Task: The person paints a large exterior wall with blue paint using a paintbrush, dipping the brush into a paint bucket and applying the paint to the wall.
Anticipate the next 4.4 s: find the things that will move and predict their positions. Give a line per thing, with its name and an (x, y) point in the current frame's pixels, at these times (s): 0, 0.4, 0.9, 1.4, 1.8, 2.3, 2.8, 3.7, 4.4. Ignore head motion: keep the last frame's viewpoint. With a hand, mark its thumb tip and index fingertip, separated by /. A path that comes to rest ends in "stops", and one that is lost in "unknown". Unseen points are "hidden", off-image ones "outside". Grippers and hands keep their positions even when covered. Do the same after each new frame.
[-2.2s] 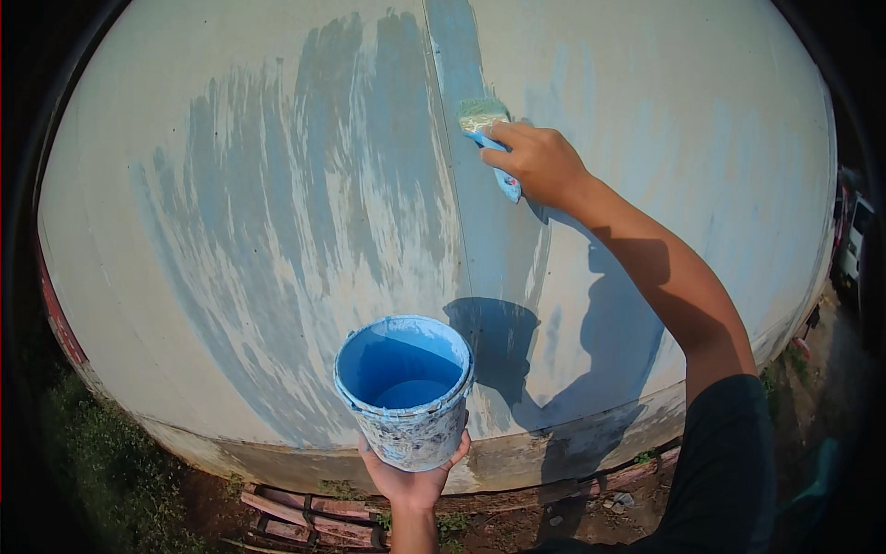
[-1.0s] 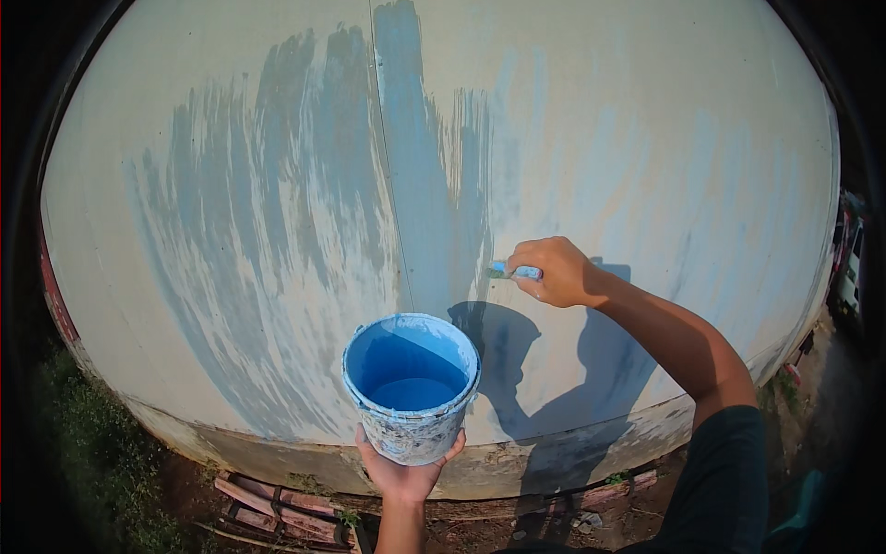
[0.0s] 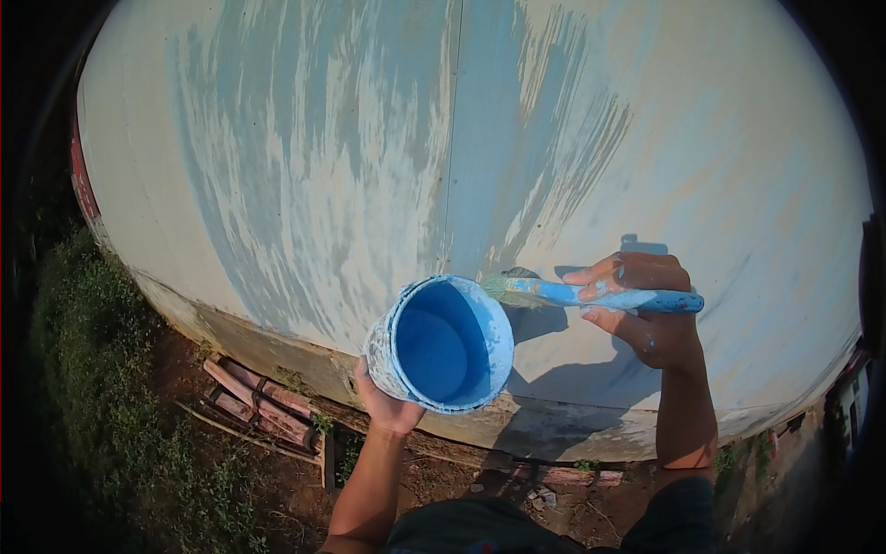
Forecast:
paint-splattered bucket of blue paint: (440, 345) (445, 353) (434, 374) (452, 399) (434, 406) (426, 398) (434, 395) (437, 394) (438, 387)
blue-handled paintbrush: (588, 294) (516, 348) (450, 371) (436, 397) (428, 405) (420, 397) (418, 387) (430, 400) (429, 383)
left hand: (359, 352)/(401, 325) (361, 353)/(402, 327) (378, 366)/(420, 340) (394, 396)/(428, 375) (376, 402)/(411, 383) (373, 402)/(405, 384) (382, 399)/(414, 381) stops
right hand: (590, 302)/(592, 289) (522, 369)/(511, 358) (473, 394)/(444, 371) (441, 412)/(439, 403) (432, 416)/(419, 402) (415, 410)/(423, 399) (413, 399)/(410, 386) (427, 415)/(423, 400) (431, 394)/(418, 382)

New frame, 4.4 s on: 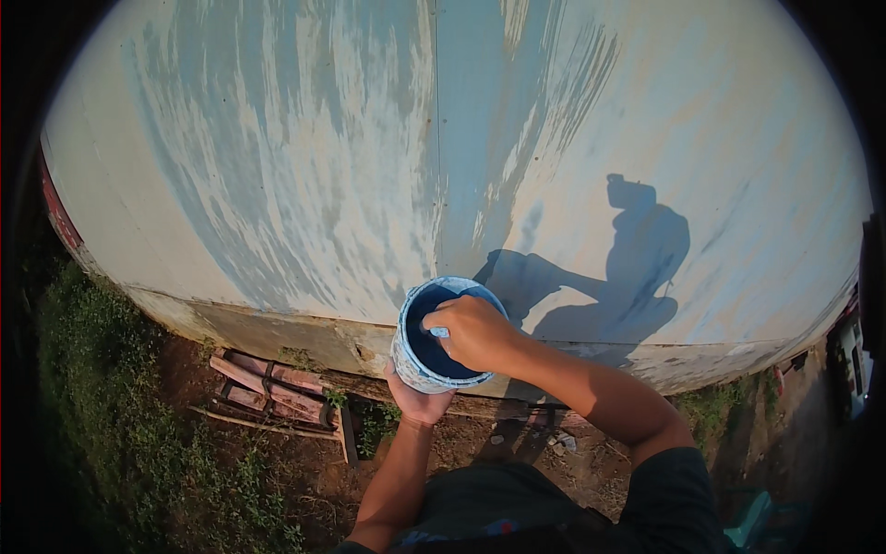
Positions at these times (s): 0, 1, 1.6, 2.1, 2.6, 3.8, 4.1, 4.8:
paint-splattered bucket of blue paint: (448, 335) (440, 336) (433, 317) (450, 317) (447, 308) (553, 193) (555, 115) (490, 143)
blue-handled paintbrush: (438, 330) (452, 334) (461, 302) (490, 307) (478, 296) (676, 105) outside outside
left hand: (391, 354)/(426, 328) (383, 350)/(425, 323) (379, 342)/(428, 314) (385, 341)/(433, 313) (386, 333)/(431, 303) (475, 216)/(546, 193) (474, 141)/(543, 115) (403, 184)/(467, 143)
right hand: (441, 341)/(425, 330) (461, 352)/(451, 336) (468, 321)/(471, 308) (484, 309)/(493, 298) (481, 318)/(477, 306) (689, 134)/(684, 92) outside outside

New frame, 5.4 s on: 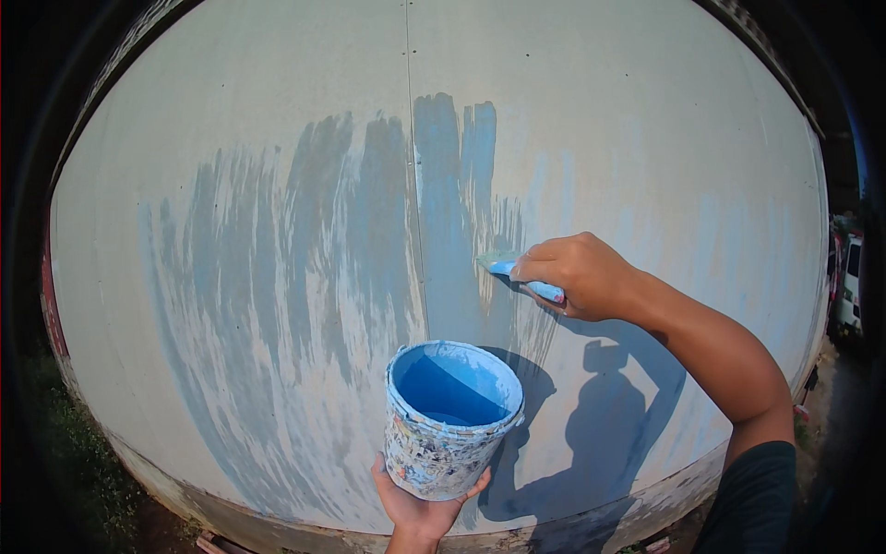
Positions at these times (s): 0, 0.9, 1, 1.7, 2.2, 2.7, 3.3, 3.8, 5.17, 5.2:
paint-splattered bucket of blue paint: (448, 420) (424, 452) (421, 457) (420, 475) (425, 479) (435, 481) (428, 488) (418, 487) (417, 497) (416, 499)
blue-handled paintbrush: (519, 276) (519, 294) (520, 367) (512, 393) (527, 289) (532, 393) (514, 372) (518, 438) (484, 412) (483, 433)
left hand: (376, 454)/(431, 418) (376, 489)/(428, 456) (375, 493)/(427, 461) (372, 500)/(418, 473) (375, 503)/(419, 478) (378, 500)/(419, 478) (377, 505)/(417, 483) (371, 507)/(410, 483) (354, 514)/(401, 494) (353, 515)/(400, 494)
right hand: (544, 291)/(521, 279) (527, 314)/(522, 305) (529, 390)/(522, 379) (518, 412)/(513, 402) (532, 313)/(522, 300) (536, 407)/(528, 396) (520, 388)/(514, 374) (522, 452)/(515, 445) (487, 422)/(481, 415) (485, 448)/(481, 441)

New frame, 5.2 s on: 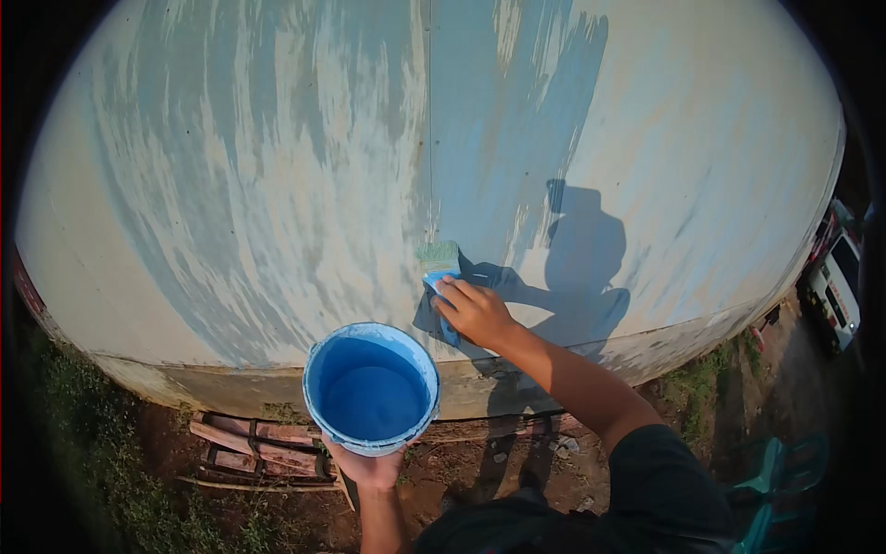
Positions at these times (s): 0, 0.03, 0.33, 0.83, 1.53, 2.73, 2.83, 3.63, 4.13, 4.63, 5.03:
paint-splattered bucket of blue paint: (371, 389) (371, 393) (364, 397) (365, 400) (382, 398) (457, 439) (462, 440) (452, 411) (442, 384) (419, 373) (407, 392)
blue-handled paintbrush: (443, 288) (440, 307) (439, 265) (453, 344) (491, 339) (551, 236) (534, 256) (504, 296) (490, 302) (541, 156) (487, 338)
left hand: (314, 422)/(355, 385) (313, 423)/(354, 385) (315, 429)/(353, 391) (314, 433)/(351, 395) (332, 430)/(364, 397) (414, 466)/(425, 435) (420, 467)/(430, 437) (413, 451)/(438, 406) (390, 419)/(423, 378) (363, 401)/(395, 363) (354, 417)/(387, 382)
right hand: (446, 300)/(439, 292) (442, 325)/(437, 318) (449, 287)/(435, 270) (460, 352)/(453, 346) (493, 348)/(487, 341) (547, 259)/(545, 246) (536, 274)/(530, 266) (515, 307)/(508, 300) (503, 317)/(497, 312) (541, 181)/(533, 167) (498, 344)/(490, 338)

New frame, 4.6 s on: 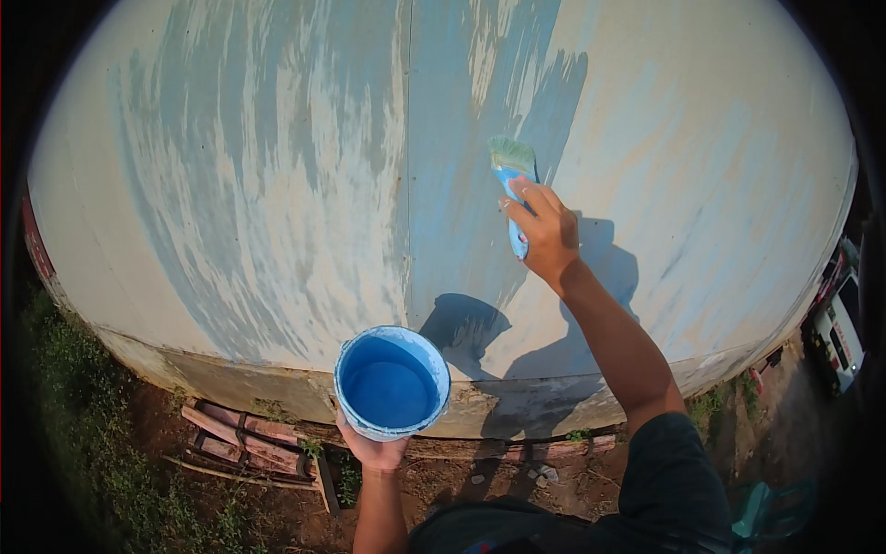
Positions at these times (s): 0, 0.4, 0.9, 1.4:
paint-splattered bucket of blue paint: (392, 384) (379, 400) (443, 375) (450, 370)
blue-handled paintbrush: (515, 191) (466, 362) (587, 162) (592, 192)
left hand: (336, 401)/(371, 372) (327, 414)/(363, 388) (381, 386)/(424, 362) (404, 385)/(448, 355)
right hand: (515, 215)/(506, 201) (475, 369)/(468, 362) (589, 179)/(584, 168) (595, 206)/(594, 194)

